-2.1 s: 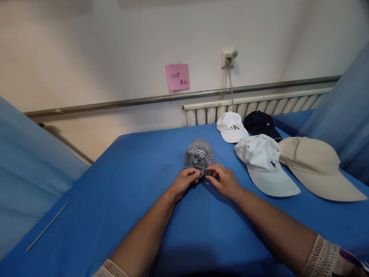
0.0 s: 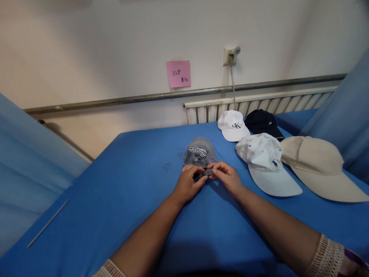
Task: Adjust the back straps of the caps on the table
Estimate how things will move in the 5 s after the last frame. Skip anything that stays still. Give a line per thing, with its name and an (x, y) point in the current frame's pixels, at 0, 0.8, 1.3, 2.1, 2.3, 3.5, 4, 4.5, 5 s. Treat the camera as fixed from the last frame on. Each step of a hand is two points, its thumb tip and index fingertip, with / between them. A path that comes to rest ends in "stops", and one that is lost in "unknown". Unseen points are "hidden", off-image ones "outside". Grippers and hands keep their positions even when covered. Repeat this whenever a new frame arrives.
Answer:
left hand: (207, 178)/(206, 174) (206, 176)/(208, 169) (208, 177)/(206, 174) (205, 173)/(202, 170) (205, 173)/(201, 170) (205, 172)/(203, 172) (203, 176)/(202, 180) stops
right hand: (212, 170)/(213, 172) (207, 178)/(206, 171) (208, 178)/(204, 172) (205, 177)/(206, 172) (205, 177)/(207, 173) stops

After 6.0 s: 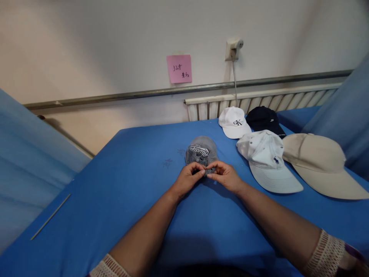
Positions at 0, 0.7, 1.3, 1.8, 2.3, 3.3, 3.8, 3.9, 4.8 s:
left hand: (207, 171)/(204, 173) (208, 172)/(205, 169) (208, 173)/(205, 171) (207, 171)/(205, 170) (209, 175)/(208, 170) (210, 175)/(207, 172) (211, 178)/(209, 174) stops

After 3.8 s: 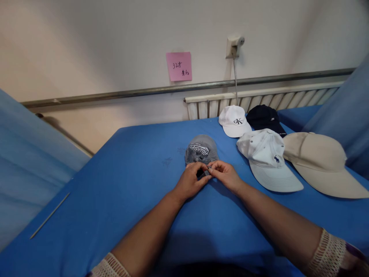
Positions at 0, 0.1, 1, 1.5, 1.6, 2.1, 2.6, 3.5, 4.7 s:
right hand: (209, 170)/(213, 172) (208, 171)/(213, 173) (207, 171)/(212, 173) (209, 169)/(213, 172) (209, 170)/(214, 173) (209, 166)/(212, 169) (210, 165)/(214, 169) (211, 164)/(215, 168) (208, 173)/(208, 166)

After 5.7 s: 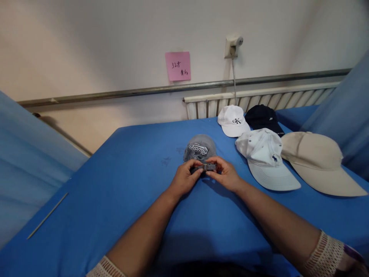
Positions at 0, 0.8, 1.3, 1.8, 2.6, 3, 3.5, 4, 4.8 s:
gray "Always" baseball cap: (200, 155) (200, 154) (200, 154) (200, 154) (201, 156) (201, 158) (201, 157) (201, 162) (195, 170)
left hand: (202, 170)/(203, 167) (204, 171)/(202, 168) (206, 172)/(203, 169) (204, 169)/(202, 166) (194, 165)/(196, 161) (198, 172)/(198, 165) (188, 164)/(188, 163) (196, 166)/(195, 158) (186, 159)/(188, 154)
right hand: (208, 173)/(206, 164) (209, 172)/(204, 168) (211, 173)/(206, 170) (210, 169)/(207, 168) (209, 176)/(209, 177) (208, 172)/(211, 178) (217, 160)/(218, 158) (210, 171)/(210, 164) (212, 165)/(212, 165)

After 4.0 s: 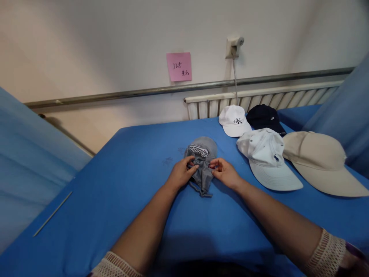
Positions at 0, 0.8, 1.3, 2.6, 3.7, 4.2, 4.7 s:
gray "Always" baseball cap: (202, 162) (196, 169) (199, 183) (206, 188) (213, 189) (215, 187) (218, 186)
left hand: (197, 166)/(196, 158) (187, 159)/(189, 154) (187, 163)/(187, 159) (192, 165)/(196, 161) (195, 175)/(200, 168) (190, 165)/(193, 159) (202, 179)/(207, 174)
right hand: (211, 171)/(211, 164) (213, 165)/(213, 164) (216, 158)/(211, 159) (217, 172)/(215, 168) (213, 172)/(209, 168) (219, 161)/(219, 158) (215, 163)/(216, 160)

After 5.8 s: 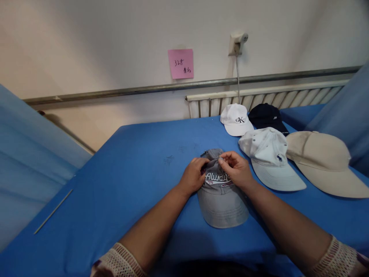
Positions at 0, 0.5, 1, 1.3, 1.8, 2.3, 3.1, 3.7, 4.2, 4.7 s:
gray "Always" baseball cap: (220, 187) (219, 189) (211, 187) (206, 191) (201, 195) (203, 195) (197, 182) (187, 167) (192, 168) (197, 154)
left hand: (208, 171)/(212, 166) (205, 167)/(207, 158) (198, 160)/(198, 152) (195, 159)/(195, 155) (195, 160)/(195, 155) (197, 160)/(198, 155) (183, 152)/(182, 148) (169, 147)/(167, 145) (167, 146)/(166, 145) (168, 146)/(164, 140)
right hand: (219, 161)/(220, 159) (215, 167)/(215, 163) (216, 163)/(214, 161) (211, 172)/(211, 170) (209, 181)/(208, 177) (213, 160)/(214, 163) (216, 160)/(217, 166) (208, 170)/(210, 175) (212, 167)/(218, 171) (221, 157)/(224, 161)

